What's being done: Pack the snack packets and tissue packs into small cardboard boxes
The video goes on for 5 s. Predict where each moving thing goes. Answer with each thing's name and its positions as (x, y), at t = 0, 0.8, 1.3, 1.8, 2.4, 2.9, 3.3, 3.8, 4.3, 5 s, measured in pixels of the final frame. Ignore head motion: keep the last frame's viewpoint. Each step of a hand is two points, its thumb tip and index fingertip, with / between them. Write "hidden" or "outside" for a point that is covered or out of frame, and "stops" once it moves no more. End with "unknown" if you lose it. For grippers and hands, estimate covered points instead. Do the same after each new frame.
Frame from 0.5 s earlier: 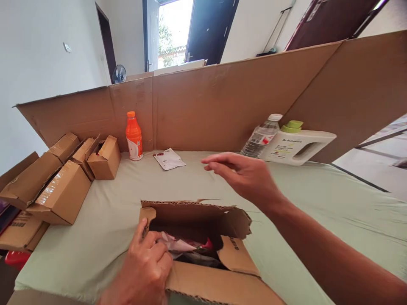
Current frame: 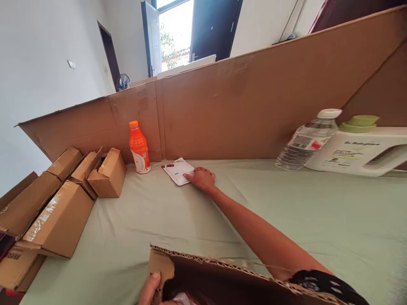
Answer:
small cardboard box with barcode: outside outside outside outside outside outside outside outside outside (143, 281)
white snack packet: (180, 171) (270, 184) outside outside outside outside hidden hidden hidden hidden
right hand: (186, 173)/(190, 170) (303, 191)/(325, 190) outside outside outside outside outside outside/(292, 258) outside/(283, 304) (179, 272)/(171, 231)

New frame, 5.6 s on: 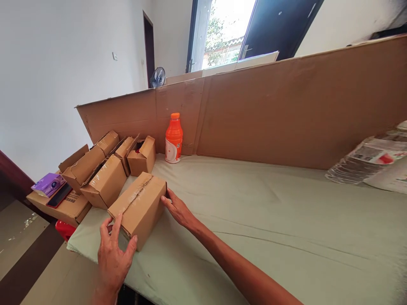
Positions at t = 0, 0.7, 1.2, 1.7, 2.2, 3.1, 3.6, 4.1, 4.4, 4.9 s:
small cardboard box with barcode: (139, 208) (126, 192) stops
left hand: (129, 232)/(120, 213) (119, 207)/(110, 196) (120, 211)/(106, 197) (142, 231)/(134, 216) (166, 241)/(167, 230) (175, 246)/(184, 244) (173, 252)/(181, 250) (141, 225)/(143, 218) (145, 229)/(147, 221) (170, 248)/(177, 244)
right hand: (161, 196)/(160, 186) (139, 209)/(140, 196) (137, 220)/(137, 202) (155, 288)/(142, 255) (167, 272)/(164, 275) (177, 274)/(177, 288) (179, 285)/(178, 298) (173, 280)/(168, 287) (172, 279)/(167, 287) (176, 291)/(166, 291)

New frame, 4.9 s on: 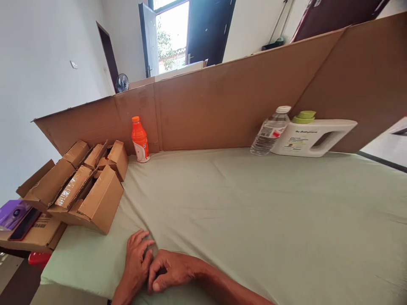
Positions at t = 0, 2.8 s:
smartphone: (25, 224) (40, 220)
left hand: (149, 249)/(155, 244) (43, 222)/(38, 220)

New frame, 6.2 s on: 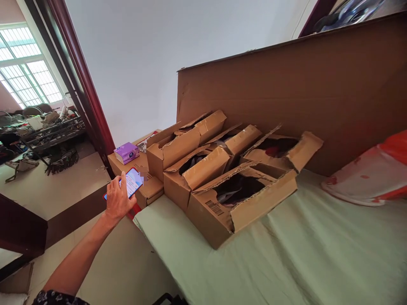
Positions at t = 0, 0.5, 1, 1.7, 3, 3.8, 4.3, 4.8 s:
small cardboard box with barcode: (240, 199) (240, 199) (240, 199) (309, 263) hidden hidden hidden outside
bunch of white and red snack packets: (237, 191) (237, 191) (237, 191) (237, 191) outside outside outside hidden
smartphone: (127, 185) (137, 167) (146, 160) (146, 160) (146, 160) (146, 160) (146, 160) hidden
left hand: (129, 192)/(125, 172) (139, 167)/(135, 162) (148, 182)/(150, 177) (228, 263)/(218, 218) outside outside unknown

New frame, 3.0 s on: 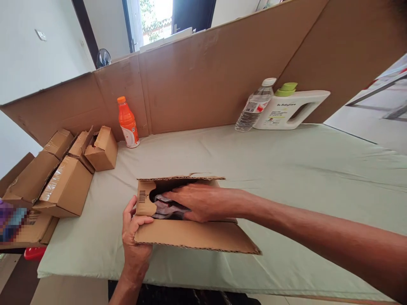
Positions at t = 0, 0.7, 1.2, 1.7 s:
small cardboard box with barcode: (188, 216) (183, 203) (177, 200) (172, 198)
bunch of white and red snack packets: (169, 206) (166, 202) (164, 205) (292, 114)
left hand: (150, 224)/(154, 223) (152, 226)/(145, 182) unknown
right hand: (179, 208)/(163, 199) (182, 198)/(178, 206) (182, 197)/(182, 206) (286, 126)/(281, 135)

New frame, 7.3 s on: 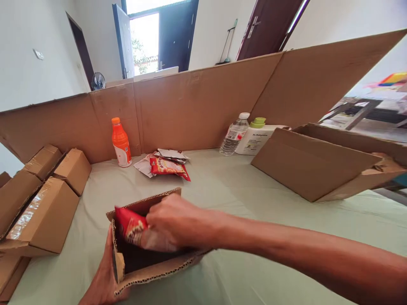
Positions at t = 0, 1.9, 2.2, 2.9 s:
red snack packet: (141, 230) (171, 181) stops
taped cardboard box: (43, 219) (43, 219) (45, 224) (175, 269)

